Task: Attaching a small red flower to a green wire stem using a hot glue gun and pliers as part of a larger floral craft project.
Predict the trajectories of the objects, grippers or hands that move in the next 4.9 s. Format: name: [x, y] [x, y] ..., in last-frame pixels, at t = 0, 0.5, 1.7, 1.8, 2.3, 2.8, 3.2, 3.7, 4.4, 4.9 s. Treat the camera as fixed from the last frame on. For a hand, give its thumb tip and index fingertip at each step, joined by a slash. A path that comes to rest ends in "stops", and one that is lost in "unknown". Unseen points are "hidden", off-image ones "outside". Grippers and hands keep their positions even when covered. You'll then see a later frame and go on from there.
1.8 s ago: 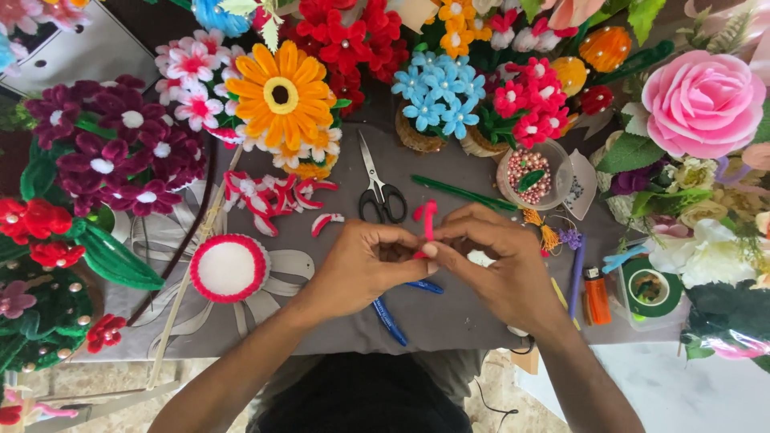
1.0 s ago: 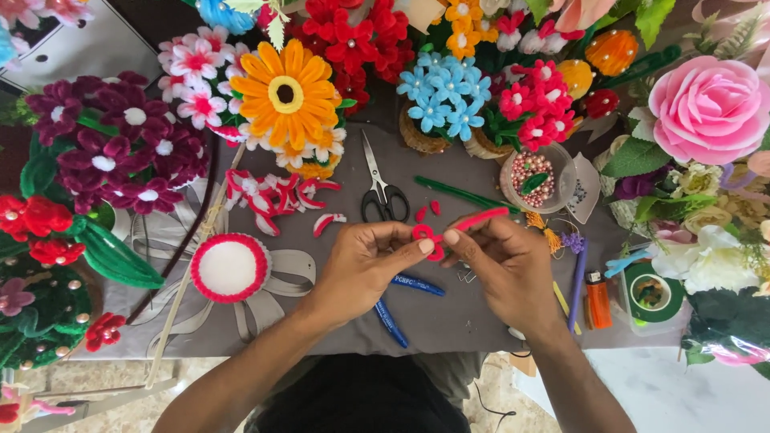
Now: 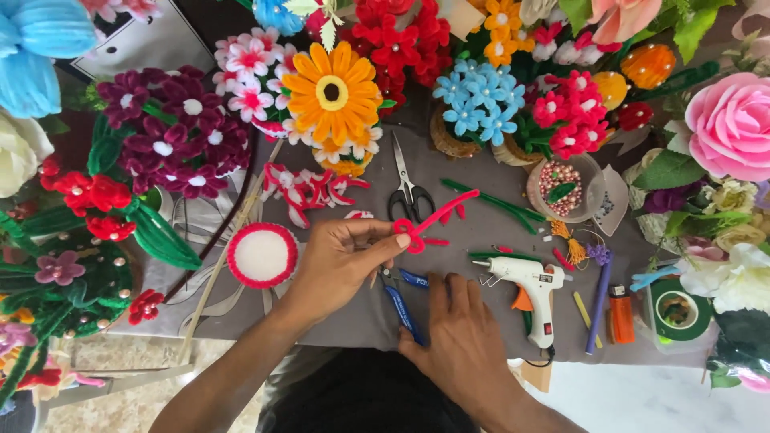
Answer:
red pipe cleaner flower: [409, 236] [410, 229] [467, 250] [467, 250] [469, 250] [492, 245] [517, 240] [543, 243] [506, 268] [494, 266]
blue-handled pliers: [403, 295] [499, 315] [512, 281] [512, 281] [515, 279] [536, 278] [562, 278] [590, 288] [683, 344] [683, 347]
left hand: [407, 241]/[412, 235] [409, 232]/[414, 230] [469, 248]/[469, 257] [469, 249]/[469, 258] [471, 248]/[471, 255] [493, 242]/[492, 255] [518, 236]/[518, 251] [544, 240]/[542, 255] [508, 265]/[507, 281] [493, 264]/[488, 278]
right hand: [403, 331]/[433, 278] [492, 334]/[473, 312] [506, 303]/[516, 264] [509, 300]/[514, 259] [510, 299]/[518, 259] [524, 298]/[537, 269] [544, 289]/[556, 276] [565, 291]/[578, 295] [685, 342]/[641, 343] [688, 346]/[631, 340]

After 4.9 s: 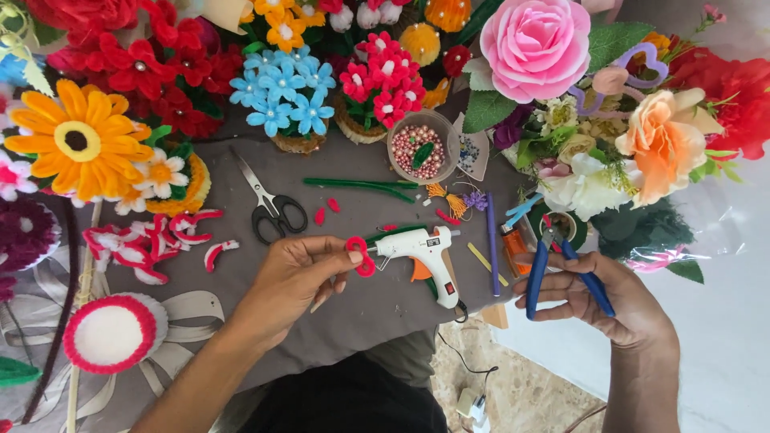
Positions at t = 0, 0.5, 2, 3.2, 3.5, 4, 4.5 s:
red pipe cleaner flower: [361, 256] [356, 258] [278, 242] [322, 224] [313, 223] [320, 225] [312, 224]
blue-handled pliers: [558, 265] [560, 262] [270, 311] [276, 315] stops
left hand: [359, 254]/[359, 269] [357, 256]/[361, 268] [281, 240]/[287, 245] [314, 235]/[321, 228] [303, 229]/[318, 231] [301, 231]/[316, 224] [301, 236]/[313, 232]
right hand: [566, 261]/[525, 270] [567, 265]/[543, 225] [254, 321]/[287, 272] [340, 222]/[342, 210] [327, 230]/[327, 207] [325, 233]/[327, 215] [318, 234]/[326, 201]

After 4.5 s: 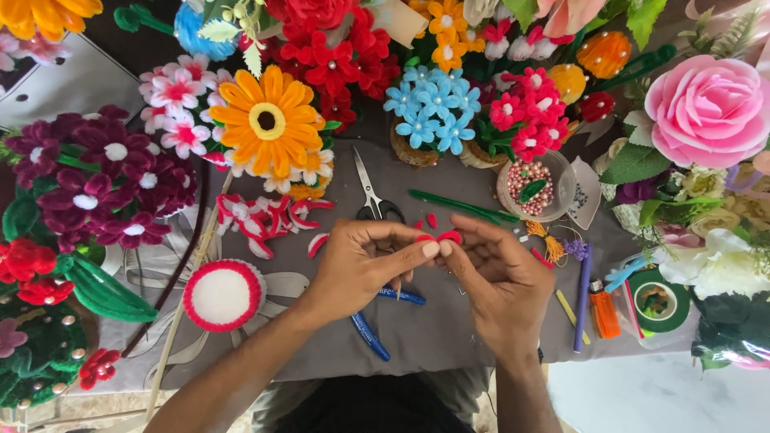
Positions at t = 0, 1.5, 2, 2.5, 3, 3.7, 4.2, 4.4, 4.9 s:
left hand: [432, 249]/[436, 246] [428, 245]/[439, 236] [434, 246]/[441, 238] [430, 240]/[438, 236] [430, 238]/[436, 234] [436, 239]/[438, 229] [437, 238]/[437, 232] stops
right hand: [443, 250]/[455, 219] [450, 244]/[460, 233] [449, 245]/[456, 234] [442, 246]/[449, 233] [439, 246]/[444, 232] [453, 237]/[463, 226] [446, 247]/[458, 234] [443, 247]/[456, 234] [442, 250]/[453, 238]

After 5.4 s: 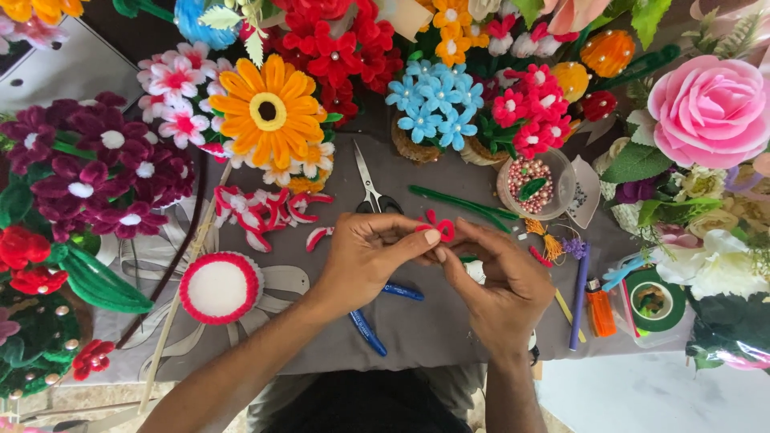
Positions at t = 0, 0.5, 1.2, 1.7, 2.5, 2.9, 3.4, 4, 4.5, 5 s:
right hand: [439, 253]/[461, 221] [445, 252]/[459, 226] [439, 247]/[453, 225] [434, 248]/[453, 227] [438, 246]/[452, 232] [439, 246]/[451, 235] [440, 248]/[451, 240] [436, 249]/[453, 238] [431, 244]/[447, 232] [431, 244]/[444, 233]

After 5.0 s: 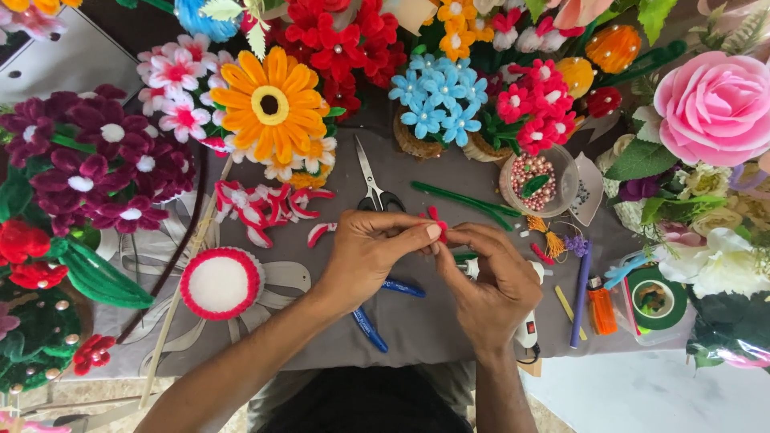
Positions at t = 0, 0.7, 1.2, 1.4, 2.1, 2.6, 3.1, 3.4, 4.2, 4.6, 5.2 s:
red pipe cleaner flower: [439, 231] [443, 233] [445, 238] [446, 235] [441, 232] [439, 238] [436, 261] [439, 265] stops
left hand: [439, 229]/[442, 219] [441, 232]/[444, 227] [443, 241]/[446, 229] [445, 238]/[446, 229] [442, 236]/[444, 230] [436, 240]/[443, 236] [441, 264]/[445, 263] [441, 271]/[448, 273] [443, 270]/[446, 264] [444, 274]/[448, 268] [445, 270]/[451, 270]
right hand: [434, 242]/[447, 231] [437, 243]/[454, 234] [438, 247]/[455, 236] [439, 244]/[458, 234] [440, 243]/[452, 238] [440, 252]/[453, 239] [450, 277]/[448, 252] [457, 281]/[449, 257] [459, 270]/[448, 258] [462, 272]/[449, 262] [461, 279]/[459, 255]

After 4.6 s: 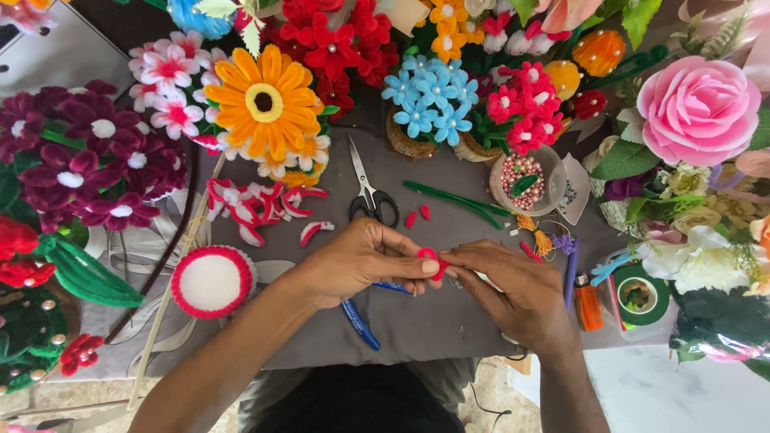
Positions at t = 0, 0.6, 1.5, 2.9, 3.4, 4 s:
red pipe cleaner flower: [432, 262] [435, 260] [440, 239] [433, 235] [434, 239] [426, 227]
left hand: [436, 271]/[440, 265] [437, 267]/[443, 267] [440, 246]/[445, 248] [436, 242]/[438, 238] [435, 242]/[440, 242] [430, 241]/[430, 226]
right hand: [454, 268]/[441, 258] [453, 275]/[451, 252] [441, 255]/[454, 246] [441, 250]/[462, 225] [437, 251]/[445, 231] [437, 251]/[451, 224]

